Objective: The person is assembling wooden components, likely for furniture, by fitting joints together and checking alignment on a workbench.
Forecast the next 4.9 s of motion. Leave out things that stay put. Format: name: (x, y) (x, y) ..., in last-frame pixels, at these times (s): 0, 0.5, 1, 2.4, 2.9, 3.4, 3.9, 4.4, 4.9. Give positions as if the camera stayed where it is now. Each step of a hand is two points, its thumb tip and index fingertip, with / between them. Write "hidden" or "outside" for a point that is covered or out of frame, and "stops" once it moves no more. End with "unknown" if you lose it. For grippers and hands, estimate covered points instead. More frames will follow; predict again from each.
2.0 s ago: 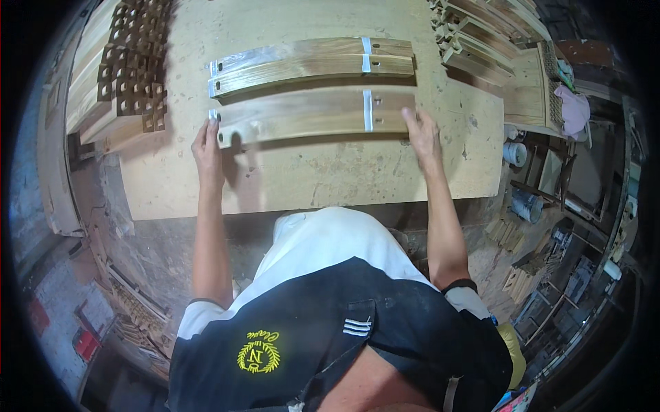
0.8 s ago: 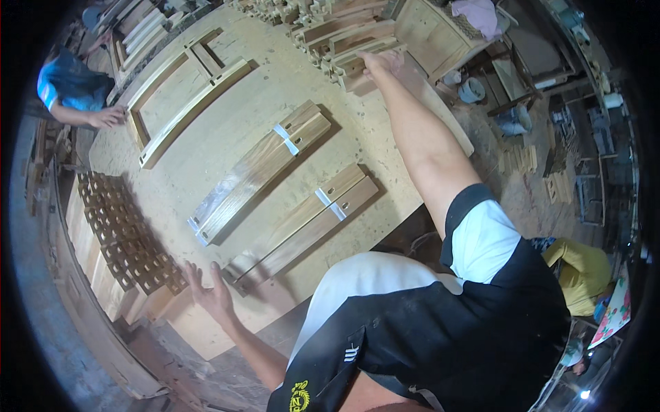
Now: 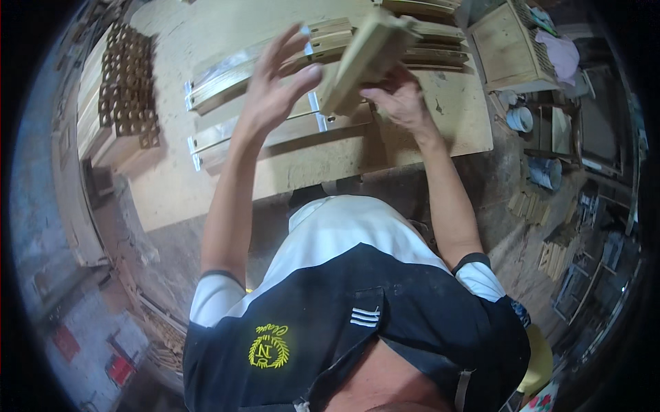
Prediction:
curved wooden rail: (289, 113) (289, 113) (289, 113) (289, 113) (289, 113) (289, 113) (289, 113) (289, 113) (272, 116)
pair of short wooden crosspieces: (366, 60) (331, 81) (332, 108) stops
thick wooden block with tenons: hidden hidden hidden (164, 135) (175, 143) (170, 164) (170, 137) (170, 154) (179, 169)
left hand: (315, 70)/(297, 30) (352, 79)/(322, 69) (239, 100)/(202, 95) (182, 205)/(162, 194) (155, 183)/(155, 171) (190, 179)/(183, 148) (200, 151)/(195, 125) (200, 167)/(194, 138) (192, 143)/(196, 134)
right hand: (368, 87)/(369, 72) (348, 115)/(338, 91) (380, 129)/(384, 117) (184, 155)/(183, 133) (193, 163)/(186, 135) (180, 141)/(184, 102) (175, 136)/(170, 107) (184, 165)/(165, 144) (408, 95)/(408, 89)

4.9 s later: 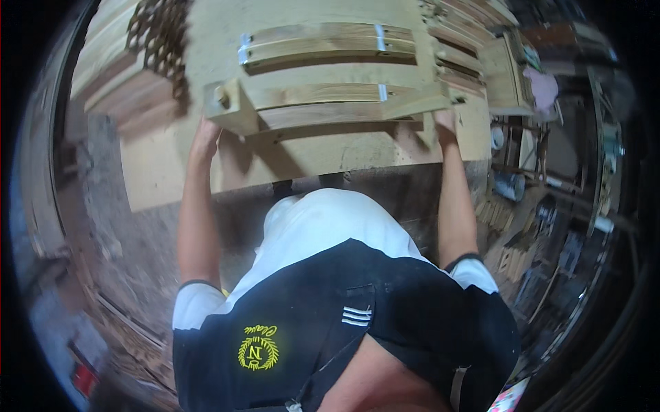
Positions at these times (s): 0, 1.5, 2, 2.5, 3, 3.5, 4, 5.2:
curved wooden rail: (325, 114) (325, 114) (325, 114) (325, 114) (325, 114) (325, 116) hidden outside
curved wooden rail: (325, 95) (398, 54) (428, 62) (448, 68) (433, 70) (412, 80) (469, 40) outside
curved wooden rail: (328, 47) (328, 47) (328, 47) hidden hidden hidden hidden (317, 84)
curved wooden rail: (328, 32) (328, 32) (328, 32) (328, 32) (328, 32) (328, 32) hidden (324, 64)
pair of short wooden crosspieces: (418, 103) (418, 103) (418, 103) (418, 103) (407, 93) (418, 103) (444, 74) outside
thick wooden block with tenons: (233, 107) (233, 107) (233, 107) (233, 107) (249, 115) (264, 122) hidden outside
left hand: (221, 105)/(220, 98) (192, 114)/(186, 98) (199, 105)/(177, 104) (359, 67)/outside (411, 87)/(391, 65) (441, 68)/(375, 37) (457, 32)/(362, 11) (223, 77)/(225, 78)
right hand: (439, 105)/(437, 99) (507, 69)/(502, 61) (490, 62)/(487, 60) (490, 74)/(489, 67) (401, 99)/(416, 75) (404, 104)/(415, 89) (422, 61)/(446, 45) (401, 64)/(410, 73)

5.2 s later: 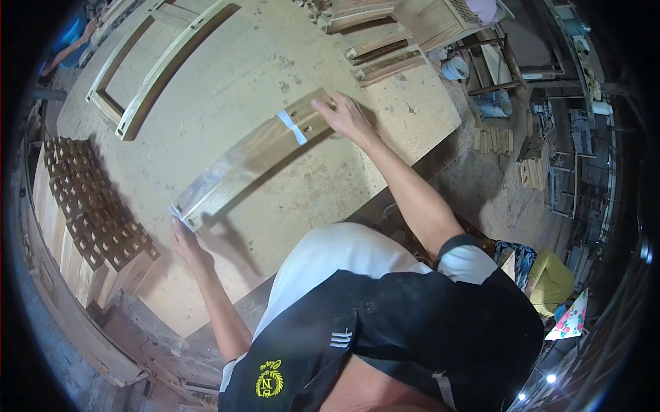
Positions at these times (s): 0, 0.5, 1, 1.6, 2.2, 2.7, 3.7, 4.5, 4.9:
pair of short wooden crosspieces: (390, 66) (390, 66) (394, 72) (323, 84) (318, 127) stops
thick wooden block with tenons: hidden hidden hidden hidden hidden (134, 285) (177, 297) (159, 240) (148, 223)
left hand: (175, 221)/(177, 212) (143, 203)/(146, 196) (158, 214)/(141, 209) (277, 110)/(243, 82) (332, 112)/(300, 109) (133, 237)/(129, 273) (191, 301)/(184, 294) (117, 252)/(103, 235) (130, 219)/(125, 212)
right hand: (313, 102)/(330, 96) (291, 88)/(310, 71) (386, 69)/(388, 76) (325, 112)/(317, 101) (323, 133)/(315, 126) (372, 143)/(369, 128) (286, 215)/(274, 204) (185, 240)/(171, 218) (182, 233)/(170, 212)

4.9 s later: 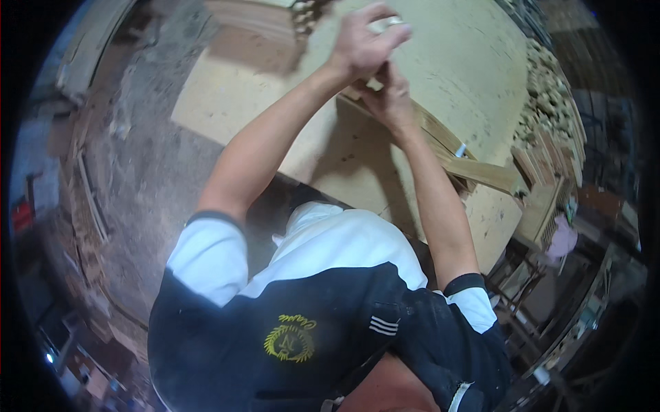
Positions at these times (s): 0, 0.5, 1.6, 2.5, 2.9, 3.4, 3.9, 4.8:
thick wooden block with tenons: (379, 46) (359, 69) stops
left hand: (405, 31)/(401, 24) (371, 59)/(362, 28) (308, 98)/(301, 82) (308, 96)/(301, 81) (316, 85)/(308, 67) (309, 88)/(306, 69) (312, 98)/(311, 92) (308, 126)/(310, 117)
right hand: (350, 83)/(369, 66) (349, 105)/(370, 75) (454, 210)/(466, 212) (445, 207)/(453, 209) (460, 206)/(465, 209) (364, 367)/(365, 370) (332, 372)/(332, 379) (334, 370)/(334, 380)

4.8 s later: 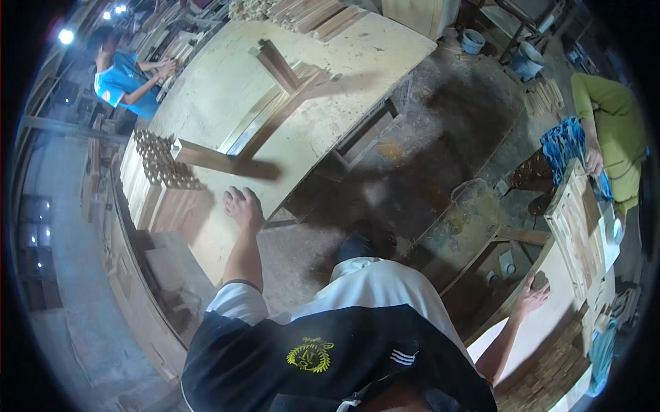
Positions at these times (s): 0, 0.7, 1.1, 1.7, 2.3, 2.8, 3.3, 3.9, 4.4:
curved wooden rail: (276, 118) (276, 118) (276, 118) (272, 120) (302, 140) (296, 138) (290, 133) (308, 138) (297, 118)
pair of short wooden crosspieces: (277, 66) (277, 66) (277, 66) (280, 66) (327, 98) (327, 92) (328, 91) (349, 134) (321, 76)
thick wooden block with tenons: (204, 158) (204, 158) (204, 158) (211, 161) (234, 192) (231, 186) (228, 181) (225, 178) (222, 160)
left hand: (247, 197)/(243, 194) (249, 189)/(235, 187) (244, 190)/(226, 190) (197, 161)/(200, 157) (217, 213)/(217, 198) (211, 190)/(213, 197) (208, 187)/(210, 192) (192, 194)/(206, 187) (197, 177)/(208, 168)
right hand: (533, 272)/(549, 278) (535, 273)/(551, 280) (533, 266)/(546, 270) (268, 54)/(280, 36) (321, 95)/(318, 86) (312, 83)/(309, 80) (306, 78)/(306, 78) (334, 47)/(343, 50) (340, 68)/(353, 79)

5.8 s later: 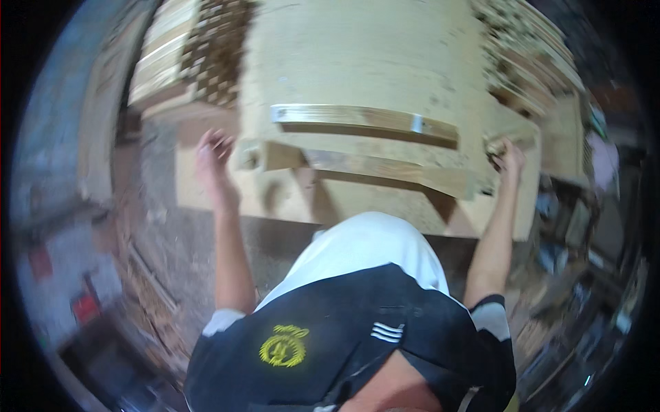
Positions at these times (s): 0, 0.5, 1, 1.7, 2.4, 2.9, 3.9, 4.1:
curved wooden rail: (366, 117) (366, 117) (368, 114) (379, 157) (388, 167) (388, 159) (391, 151) (391, 151)
left hand: (203, 151)/(211, 133) (228, 126)/(232, 123) (276, 100)/(288, 116) (230, 167)/(230, 144) (243, 156)/(249, 133) (222, 152)/(218, 114) (471, 64)/(422, 30) (439, 79)/(421, 51)
right hand: (503, 135)/(500, 140) (501, 147)/(498, 152) (457, 119)/(455, 128) (557, 182)/(554, 173) (531, 190)/(533, 181) (527, 182)/(525, 176) (615, 100)/(616, 92) outside

